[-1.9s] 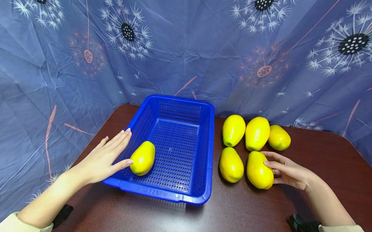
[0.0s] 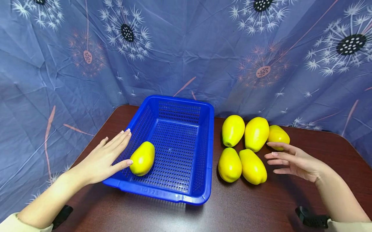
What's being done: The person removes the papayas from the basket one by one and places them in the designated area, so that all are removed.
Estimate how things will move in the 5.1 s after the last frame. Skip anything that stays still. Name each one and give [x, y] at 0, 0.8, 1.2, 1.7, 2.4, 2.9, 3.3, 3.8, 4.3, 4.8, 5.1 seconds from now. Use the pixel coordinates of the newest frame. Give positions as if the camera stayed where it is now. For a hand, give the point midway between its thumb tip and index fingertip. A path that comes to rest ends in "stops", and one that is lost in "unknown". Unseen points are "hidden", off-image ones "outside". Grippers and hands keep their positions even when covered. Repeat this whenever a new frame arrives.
yellow papaya: [142, 159] [142, 159] [142, 159] [142, 159] [142, 159] [142, 159] [142, 159] [142, 161] [141, 166] [140, 164] [146, 160]
right hand: [276, 150] [239, 123] [212, 115] [185, 116] [166, 120] [153, 137] [148, 144] [143, 153] [140, 159] [140, 156] [145, 151]

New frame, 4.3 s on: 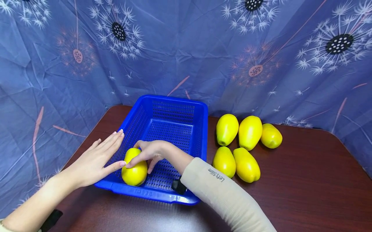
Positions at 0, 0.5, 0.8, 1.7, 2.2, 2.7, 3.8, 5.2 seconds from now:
yellow papaya: [134, 167] [133, 165] [139, 160] [148, 135] [161, 126] [188, 120] [244, 120] [280, 150]
right hand: [133, 160] [133, 157] [138, 151] [151, 123] [165, 114] [194, 107] [254, 110] [290, 141]

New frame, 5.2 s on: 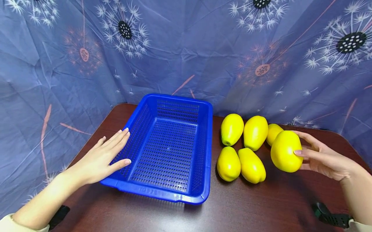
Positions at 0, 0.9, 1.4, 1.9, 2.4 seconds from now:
yellow papaya: [287, 151] [279, 168] [278, 167] stops
right hand: [297, 142] [289, 159] [287, 158] [289, 157] [290, 156]

